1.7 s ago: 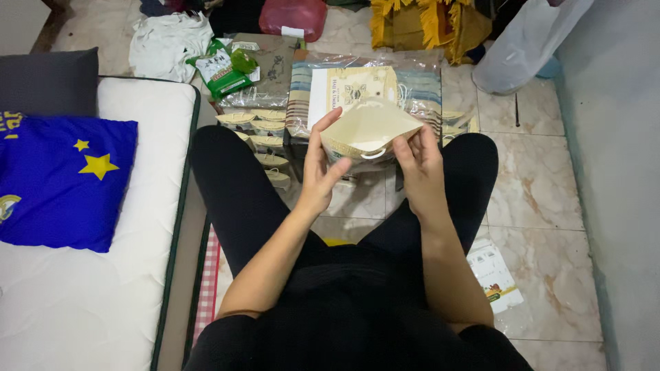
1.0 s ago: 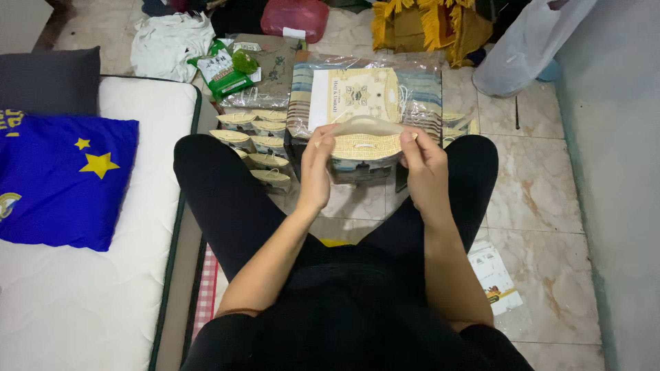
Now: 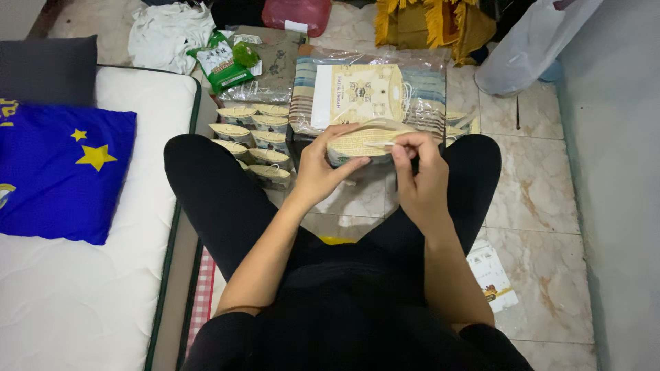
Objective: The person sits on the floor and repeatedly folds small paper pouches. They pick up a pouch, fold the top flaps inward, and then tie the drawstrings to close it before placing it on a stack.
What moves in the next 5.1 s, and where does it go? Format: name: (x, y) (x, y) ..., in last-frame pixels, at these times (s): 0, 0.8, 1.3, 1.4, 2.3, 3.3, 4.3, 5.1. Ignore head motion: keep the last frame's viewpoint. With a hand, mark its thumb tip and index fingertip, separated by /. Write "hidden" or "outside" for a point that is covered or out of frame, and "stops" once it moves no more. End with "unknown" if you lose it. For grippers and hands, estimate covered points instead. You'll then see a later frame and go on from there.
cream paper gift pouch with string handle: (369, 144) (370, 164) (377, 173) (382, 170) (422, 194) hidden (389, 152) (416, 157)
left hand: (367, 162)/(356, 126) (379, 172)/(369, 143) (364, 150)/(360, 145) (364, 155)/(361, 149) (370, 201)/(375, 158) (354, 162)/(345, 138) (337, 139)/(347, 133) (348, 145)/(346, 138)
right hand: (394, 146)/(397, 143) (382, 145)/(390, 142) (386, 141)/(389, 131) (387, 141)/(391, 136) (407, 138)/(399, 143) (387, 177)/(389, 154) (395, 139)/(388, 130) (380, 148)/(385, 134)

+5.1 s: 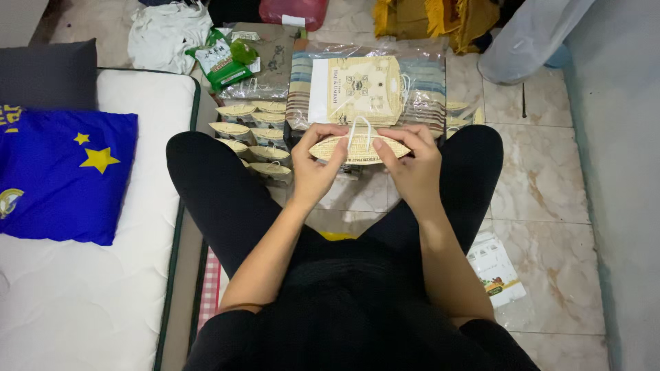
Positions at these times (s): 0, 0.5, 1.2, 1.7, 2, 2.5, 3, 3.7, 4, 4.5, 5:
cream paper gift pouch with string handle: (360, 151) (363, 169) (302, 135) (306, 130) (320, 133) (334, 138) (340, 149) (277, 193) stops
left hand: (344, 142)/(342, 135) (353, 155)/(346, 137) (301, 123)/(293, 104) (304, 74)/(299, 65) (333, 89)/(321, 75) (361, 105)/(348, 80) (367, 120)/(354, 85) (340, 103)/(329, 83) (308, 113)/(304, 93) (354, 132)/(330, 104) (361, 141)/(331, 113)
right hand: (376, 143)/(381, 129) (379, 147)/(375, 146) (312, 160)/(327, 81) (320, 150)/(324, 102) (326, 149)/(330, 122) (339, 151)/(339, 131) (348, 152)/(340, 138) (334, 168)/(332, 155) (378, 148)/(377, 143) (417, 101)/(417, 95) (394, 105)/(410, 102)

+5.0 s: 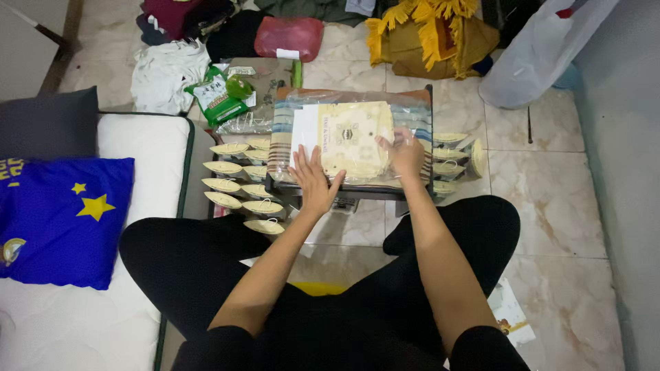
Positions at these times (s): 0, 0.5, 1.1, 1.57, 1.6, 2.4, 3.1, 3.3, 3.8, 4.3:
cream paper gift pouch with string handle: (345, 137) (359, 130) (440, 126) (400, 197) (390, 210) (342, 207) (362, 201) (361, 199) (312, 170) (357, 191)
left hand: (344, 172)/(314, 146) (342, 164)/(313, 140) (347, 168)/(323, 136) (392, 213)/(346, 132) (395, 219)/(347, 132) (370, 243)/(337, 136) (363, 208)/(354, 164) (362, 205)/(354, 166) (314, 150)/(334, 149) (367, 233)/(337, 148)
right hand: (375, 138)/(390, 134) (404, 138)/(413, 131) (467, 145)/(471, 147) (445, 176)/(456, 173) (437, 180)/(448, 176) (361, 236)/(416, 146) (370, 197)/(397, 159) (369, 193)/(395, 164) (362, 206)/(367, 163) (396, 183)/(403, 168)

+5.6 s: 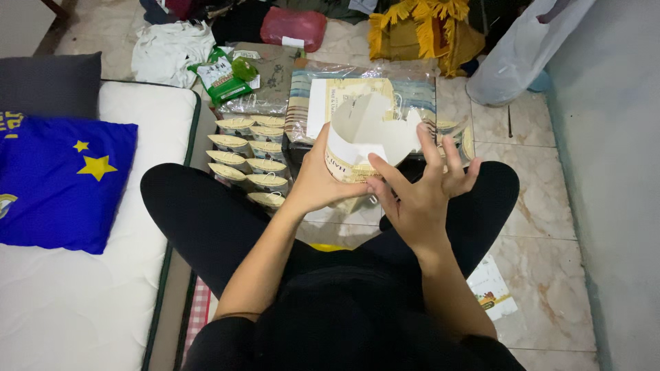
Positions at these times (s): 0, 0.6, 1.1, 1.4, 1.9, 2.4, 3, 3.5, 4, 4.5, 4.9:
cream paper gift pouch with string handle: (366, 139) (350, 121) (392, 122) (401, 154) (364, 173) (356, 147) (361, 150) (354, 126) (366, 132) (370, 143) (360, 145)
left hand: (372, 188)/(349, 120) (369, 167)/(331, 115) (371, 173)/(348, 120) (360, 194)/(356, 158) (366, 218)/(361, 126) (365, 192)/(346, 123) (360, 200)/(350, 126) (374, 174)/(312, 112) (370, 169)/(345, 142) (355, 160)/(336, 140) (339, 155)/(331, 130)
right hand: (366, 178)/(372, 159) (363, 178)/(405, 141) (357, 183)/(436, 128) (372, 186)/(460, 125) (378, 186)/(434, 129) (370, 177)/(375, 155) (363, 185)/(367, 173) (356, 185)/(399, 134) (380, 168)/(383, 150) (388, 161)/(401, 146) (368, 176)/(372, 155)

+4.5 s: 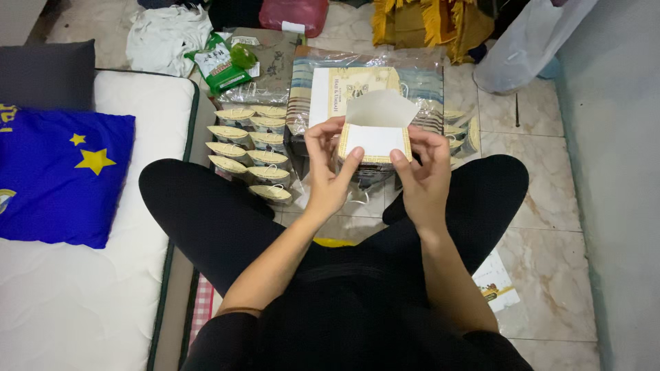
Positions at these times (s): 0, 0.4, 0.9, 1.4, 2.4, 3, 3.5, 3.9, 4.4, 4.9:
cream paper gift pouch with string handle: (376, 134) (365, 136) (377, 131) (366, 135) (345, 130) (380, 154) (373, 153) (371, 158) (363, 171) (360, 171)
left hand: (360, 151)/(341, 130) (344, 146)/(336, 120) (354, 153)/(336, 114) (336, 152)/(324, 120) (357, 159)/(334, 120) (372, 185)/(345, 125) (370, 171)/(351, 124) (366, 158)/(351, 125) (346, 141)/(349, 129) (340, 149)/(346, 133)
right hand: (395, 153)/(408, 138) (373, 168)/(378, 147) (391, 157)/(396, 142) (377, 162)/(376, 154) (365, 174)/(396, 130) (422, 144)/(411, 146) (418, 154)/(422, 121) (389, 158)/(395, 145) (384, 163)/(390, 145) (381, 165)/(382, 152)

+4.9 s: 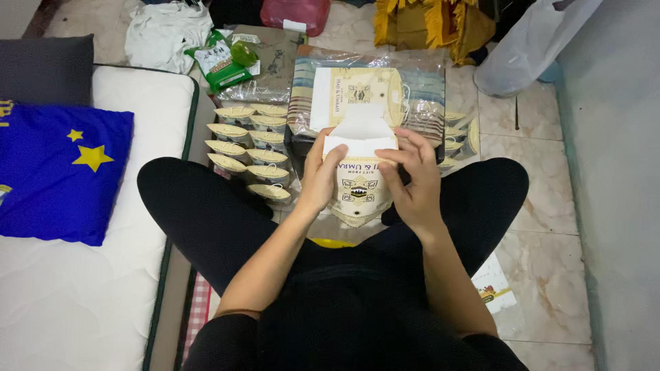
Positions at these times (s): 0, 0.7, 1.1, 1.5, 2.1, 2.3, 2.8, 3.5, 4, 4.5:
cream paper gift pouch with string handle: (360, 170) (358, 178) (379, 147) (365, 174) (375, 173) (375, 170) (371, 158) (386, 143) (378, 155) (381, 160)
left hand: (340, 148)/(347, 132) (344, 168)/(355, 133) (379, 200)/(347, 127) (357, 203)/(366, 145) (358, 170)/(356, 145) (362, 159)/(356, 153) (363, 168)/(361, 150) (389, 194)/(374, 136) (386, 196)/(365, 139) (384, 199)/(370, 152)
right hand: (381, 165)/(382, 152) (383, 163)/(387, 148) (410, 146)/(419, 139) (410, 154)/(419, 129) (399, 154)/(407, 146) (396, 155)/(403, 151) (371, 175)/(383, 143) (398, 148)/(420, 114) (372, 160)/(397, 120) (390, 152)/(395, 135)

